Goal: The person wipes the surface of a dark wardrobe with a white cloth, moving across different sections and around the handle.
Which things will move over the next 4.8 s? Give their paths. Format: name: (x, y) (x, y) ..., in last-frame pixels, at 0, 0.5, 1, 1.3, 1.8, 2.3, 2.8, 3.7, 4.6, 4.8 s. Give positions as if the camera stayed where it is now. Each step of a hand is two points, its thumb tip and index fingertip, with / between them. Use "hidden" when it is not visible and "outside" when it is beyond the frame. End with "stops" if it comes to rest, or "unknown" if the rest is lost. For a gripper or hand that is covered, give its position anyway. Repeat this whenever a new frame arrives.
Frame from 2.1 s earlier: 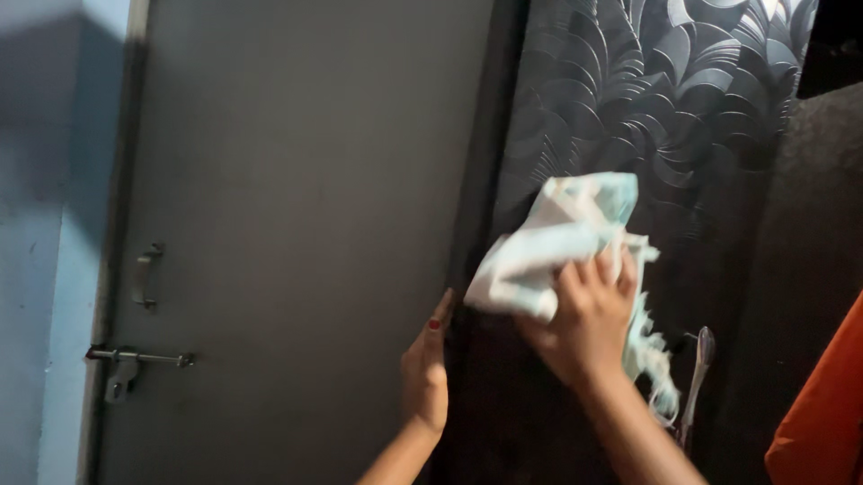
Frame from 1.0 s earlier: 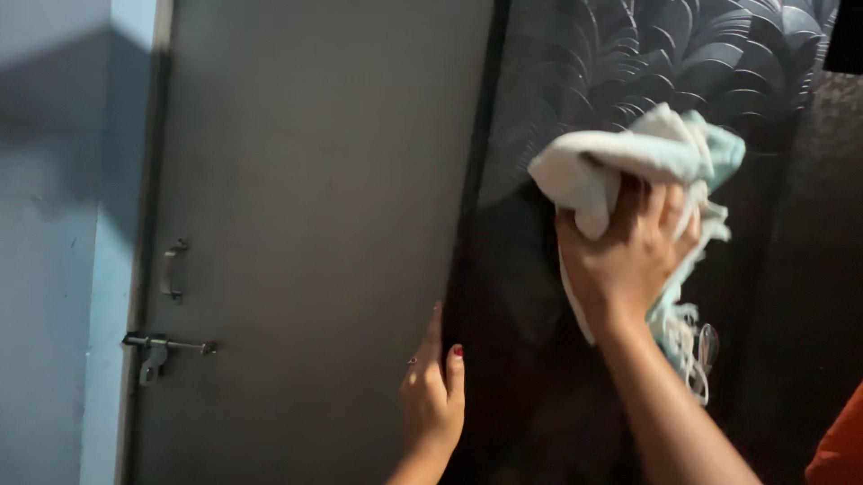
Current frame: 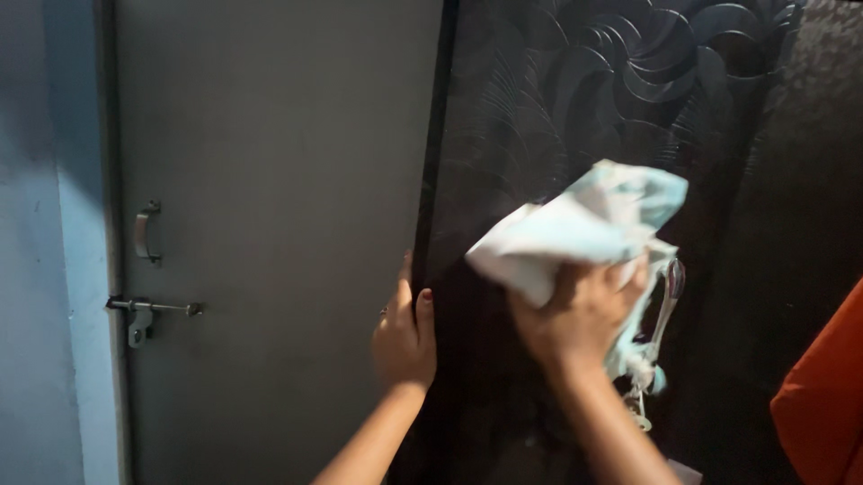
white and light blue cloth: (593, 242) (607, 151) (526, 208) (615, 225) (570, 211) (532, 347) (560, 357) (497, 415) (485, 435) (497, 388)
right hand: (513, 278)/(575, 230) (525, 205)/(591, 160) (476, 266)/(523, 219) (535, 260)/(596, 221) (497, 254)/(559, 213) (460, 377)/(508, 329) (485, 368)/(541, 336) (467, 461)/(477, 393) (479, 474)/(455, 438) (497, 454)/(470, 389)

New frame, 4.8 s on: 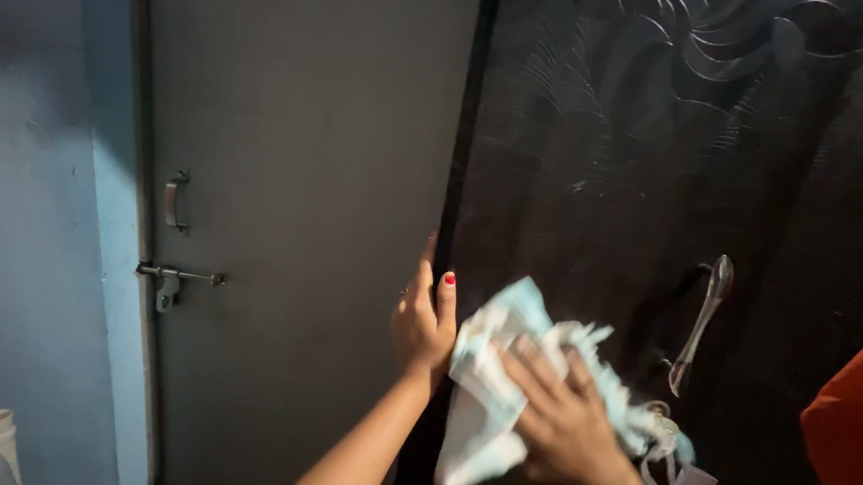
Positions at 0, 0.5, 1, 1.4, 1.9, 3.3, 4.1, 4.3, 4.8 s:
white and light blue cloth: (526, 377) (551, 152) (677, 213) (510, 197) (674, 230) (530, 277) (527, 371) (612, 254) (564, 304)
right hand: (521, 443)/(497, 376) (479, 222)/(540, 142) (584, 252)/(658, 210) (444, 257)/(500, 196) (579, 264)/(653, 221) (472, 316)/(517, 265) (489, 413)/(511, 354) (527, 290)/(591, 247) (516, 364)/(542, 304)

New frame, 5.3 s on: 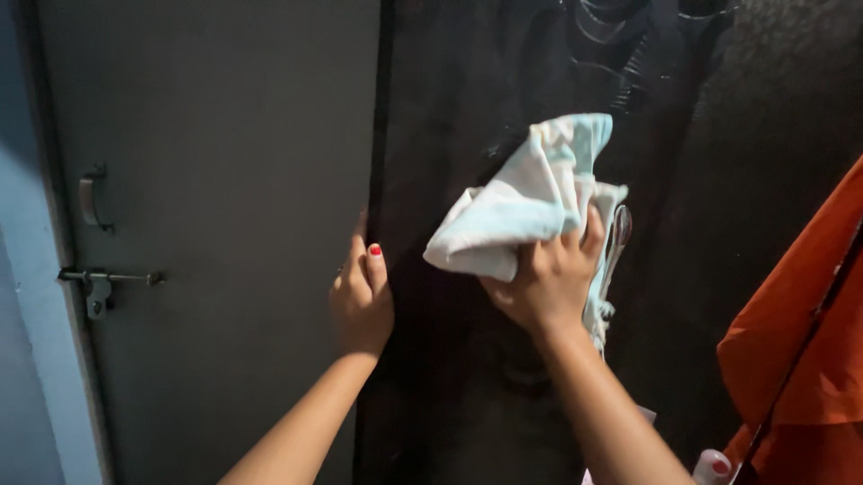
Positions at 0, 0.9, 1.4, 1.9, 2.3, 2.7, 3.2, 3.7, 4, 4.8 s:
white and light blue cloth: (537, 209) (554, 180) (474, 247) (502, 245) (488, 222) (488, 233) (508, 196) (505, 224) (505, 254) (497, 296)
left hand: (373, 247)/(361, 216) (377, 242)/(364, 210) (376, 245)/(366, 211) (375, 245)/(361, 212) (374, 246)/(363, 211) (373, 246)/(361, 212) (370, 241)/(361, 210) (373, 243)/(361, 211) (408, 295)/(377, 244) (531, 293)/(483, 237)
right hand: (483, 265)/(514, 214) (481, 230)/(535, 182) (444, 309)/(461, 250) (436, 291)/(485, 239) (443, 282)/(469, 234) (429, 286)/(475, 232) (443, 251)/(493, 198) (435, 267)/(486, 220) (434, 293)/(484, 243) (540, 360)/(549, 303)

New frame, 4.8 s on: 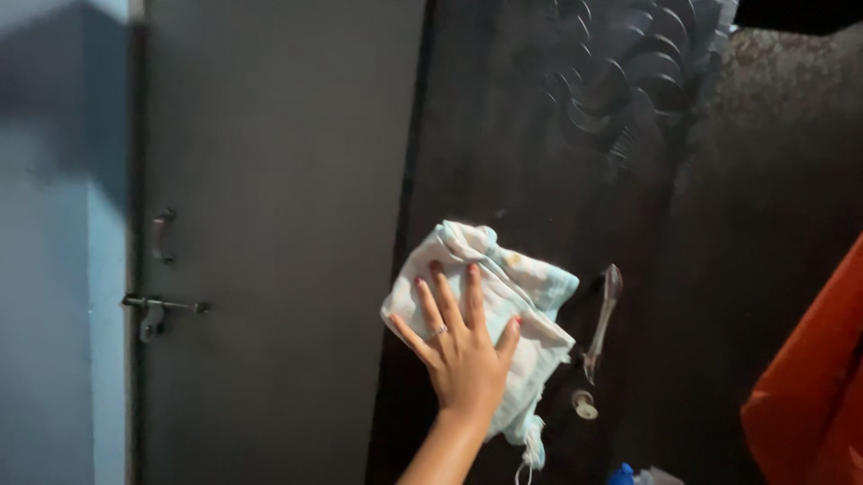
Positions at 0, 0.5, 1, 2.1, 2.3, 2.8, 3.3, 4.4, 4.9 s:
white and light blue cloth: (483, 321) (469, 300) (461, 299) (461, 219) (461, 250) (431, 313) (402, 364) (406, 361) (476, 219)
left hand: (515, 320)/(471, 268) (497, 298)/(468, 247) (491, 320)/(463, 271) (494, 235)/(478, 173) (486, 273)/(483, 214) (455, 331)/(448, 280) (420, 352)/(376, 320) (412, 344)/(365, 323) (514, 232)/(496, 183)
right hand: (522, 383)/(531, 331) (544, 303)/(560, 256) (508, 255)/(521, 204) (584, 263)/(581, 209) (579, 259)/(575, 205) (578, 255)/(573, 197) (574, 255)/(569, 200) (576, 259)/(573, 203) (573, 258)/(572, 206)

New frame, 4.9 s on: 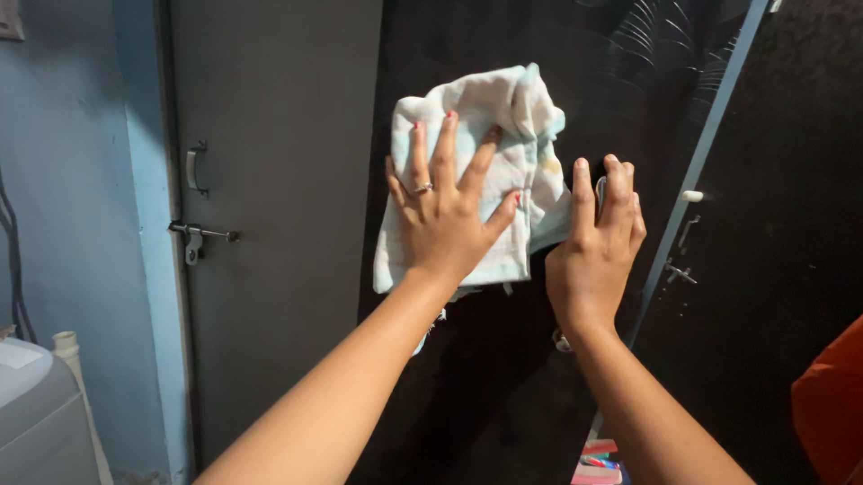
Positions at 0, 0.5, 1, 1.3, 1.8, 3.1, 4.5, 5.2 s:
white and light blue cloth: (469, 182) (453, 332) (451, 204) (462, 167) (464, 330) (452, 325) (448, 306) (443, 212)
left hand: (514, 197)/(490, 141) (483, 360)/(485, 315) (491, 220)/(470, 176) (500, 177)/(475, 127) (494, 349)/(488, 308) (484, 344)/(481, 301) (482, 327)/(483, 283) (477, 224)/(466, 174)
right hand: (588, 229)/(583, 167) (585, 236)/(580, 170) (586, 232)/(582, 170) (586, 230)/(584, 169) (587, 233)/(582, 171) (582, 240)/(605, 161) (593, 238)/(591, 174) (591, 241)/(590, 177)

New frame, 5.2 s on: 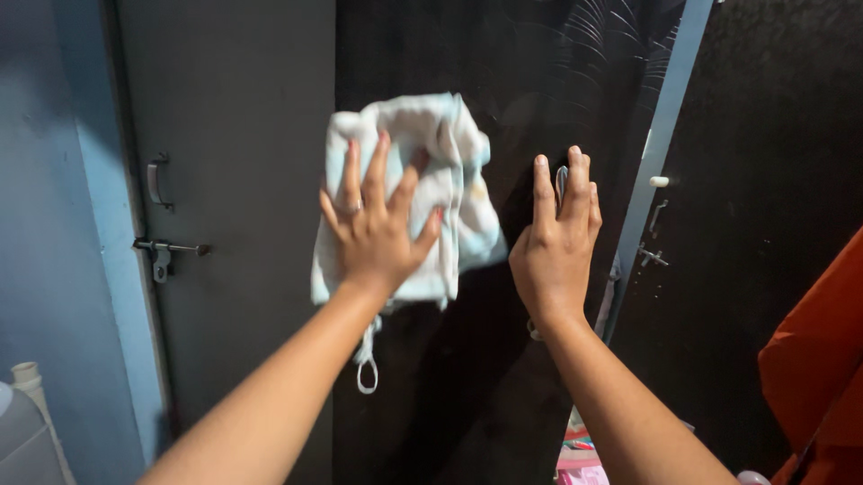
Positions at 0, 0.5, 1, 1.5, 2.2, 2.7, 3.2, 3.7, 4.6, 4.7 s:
white and light blue cloth: (405, 202) (390, 303) (397, 136) (394, 296) (434, 136) (434, 283) (425, 269) (427, 189) (428, 240) (429, 207)
left hand: (439, 213)/(424, 163) (423, 317)/(422, 271) (430, 142)/(410, 89) (425, 313)/(415, 273) (473, 146)/(450, 95) (465, 300)/(460, 257) (456, 286)/(453, 241) (458, 195)/(442, 148) (459, 254)/(456, 207) (458, 219)/(449, 171)

